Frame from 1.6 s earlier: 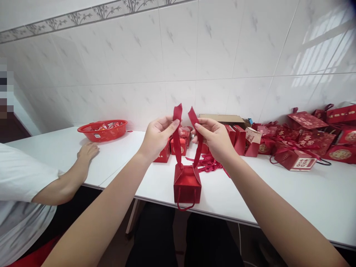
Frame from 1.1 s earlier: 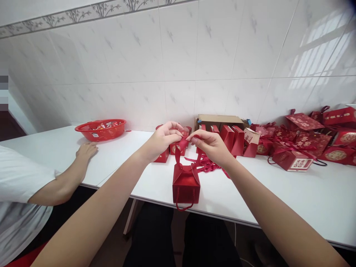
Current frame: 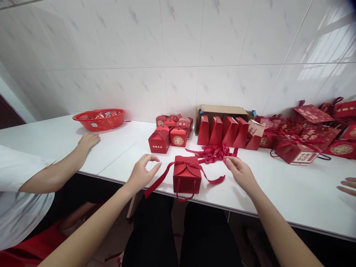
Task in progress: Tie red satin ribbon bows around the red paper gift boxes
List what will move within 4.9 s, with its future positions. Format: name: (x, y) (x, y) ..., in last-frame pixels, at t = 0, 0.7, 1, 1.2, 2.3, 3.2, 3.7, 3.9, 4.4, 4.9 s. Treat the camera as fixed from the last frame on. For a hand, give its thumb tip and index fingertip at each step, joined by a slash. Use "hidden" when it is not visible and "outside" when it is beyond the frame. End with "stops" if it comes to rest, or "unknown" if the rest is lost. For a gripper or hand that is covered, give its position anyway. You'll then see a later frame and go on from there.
red paper gift box with cord handle: (187, 176) (187, 176) (187, 176) (187, 176) (190, 181) (193, 180) (193, 181) (193, 182) (191, 182) (188, 183)
left hand: (160, 163)/(158, 163) (186, 167)/(179, 172) (185, 168)/(179, 173) (183, 168)/(171, 172) (190, 155)/(186, 143) (183, 162)/(178, 170) (184, 161)/(176, 170) (195, 151)/(189, 160) (192, 158)/(191, 156) (189, 164)/(185, 164)
right hand: (226, 160)/(223, 159) (197, 166)/(203, 171) (199, 164)/(207, 171) (203, 164)/(211, 171) (192, 160)/(190, 162) (194, 157)/(192, 159) (191, 159)/(187, 161) (190, 164)/(185, 168) (190, 159)/(191, 169) (190, 160)/(191, 159)

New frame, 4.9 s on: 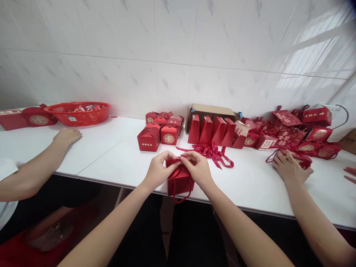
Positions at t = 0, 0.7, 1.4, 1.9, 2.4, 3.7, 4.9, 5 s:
red satin ribbon: (179, 162) (179, 159) (183, 166) (182, 166) (179, 168) (178, 170) (181, 170) (181, 170)
left hand: (181, 163)/(176, 163) (179, 158)/(176, 155) (180, 162)/(181, 163) (179, 162)/(180, 166) (171, 162)/(172, 166) (181, 163)/(178, 168) (183, 170)/(178, 169) (183, 171)/(176, 170)
right hand: (181, 158)/(182, 157) (180, 162)/(178, 165) (192, 169)/(191, 166) (183, 159)/(179, 156) (192, 168)/(178, 169) (187, 175)/(175, 174) (190, 167)/(188, 160) (191, 167)/(189, 161)

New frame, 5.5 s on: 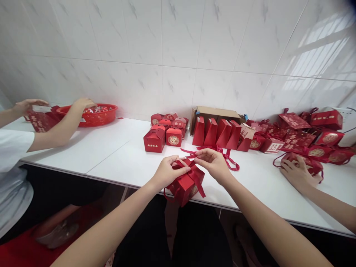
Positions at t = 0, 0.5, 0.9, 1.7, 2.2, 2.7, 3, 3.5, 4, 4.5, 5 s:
red paper gift box with cord handle: (185, 185) (184, 185) (181, 185) (286, 167) (291, 166) stops
red satin ribbon: (189, 167) (188, 168) (182, 173) (289, 158) (295, 157) stops
red satin ribbon: hidden hidden hidden hidden hidden (212, 182) (211, 201) (198, 223) (228, 230) (220, 216) (195, 209)
left hand: (191, 169)/(184, 169) (188, 168)/(181, 169) (174, 163)/(182, 162) (164, 164)/(167, 152) (171, 173)/(176, 168) (201, 209)/(215, 195) (199, 214)/(203, 227) unknown
right hand: (194, 161)/(196, 156) (198, 161)/(202, 158) (184, 205)/(206, 162) (257, 167)/(305, 163) (218, 181)/(222, 173) (212, 204)/(207, 208) (238, 193)/(239, 184) (275, 182)/(280, 179) (257, 177)/(257, 171) (241, 182)/(240, 177) (198, 172)/(206, 174)

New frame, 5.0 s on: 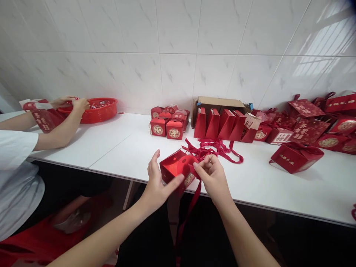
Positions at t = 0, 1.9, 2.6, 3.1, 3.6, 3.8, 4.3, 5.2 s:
red satin ribbon: (193, 202) hidden (190, 171) (165, 160) (178, 163) (177, 162) (181, 159) (178, 158)

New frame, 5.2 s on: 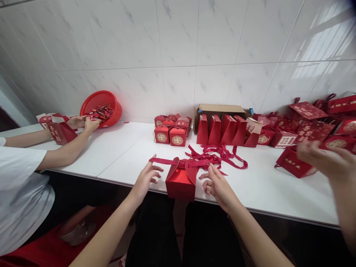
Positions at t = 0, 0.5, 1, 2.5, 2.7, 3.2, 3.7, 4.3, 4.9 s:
red satin ribbon: (182, 165) (180, 164) (180, 163) (183, 136) (181, 160) (180, 166) (178, 167) (183, 167) (191, 164)
left hand: (158, 170)/(160, 159) (157, 129)/(159, 128) (166, 110)/(166, 108) (160, 129)/(155, 107) (133, 151)/(131, 135) (163, 163)/(162, 160) (176, 168)/(171, 162) (175, 167)/(159, 173) (188, 170)/(181, 161)
right hand: (208, 167)/(204, 163) (217, 129)/(216, 130) (201, 103)/(200, 108) (214, 130)/(209, 129) (235, 159)/(233, 158) (202, 168)/(201, 157) (182, 173)/(179, 158) (195, 165)/(203, 172) (204, 159)/(203, 166)

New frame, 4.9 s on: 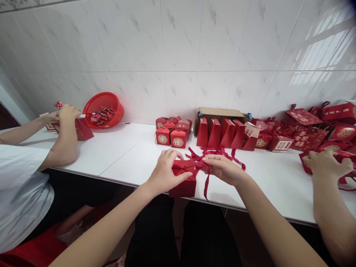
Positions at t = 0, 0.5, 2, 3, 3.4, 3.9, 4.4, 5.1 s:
red satin ribbon: (192, 165) (187, 160) (180, 161) (181, 163) (183, 159) (184, 164) (187, 165) (180, 167)
left hand: (189, 170)/(182, 161) (183, 154)/(177, 150) (181, 160)/(180, 159) (181, 165)/(178, 163) (181, 161)/(177, 160) (182, 166)/(183, 166) (180, 165)/(182, 167) (174, 162)/(177, 161)
right hand: (204, 160)/(203, 166) (188, 162)/(185, 159) (180, 162)/(181, 172) (184, 166)/(183, 168) (185, 163)/(184, 167) (191, 166)/(186, 164) (192, 167)/(188, 156) (190, 167)/(181, 164)

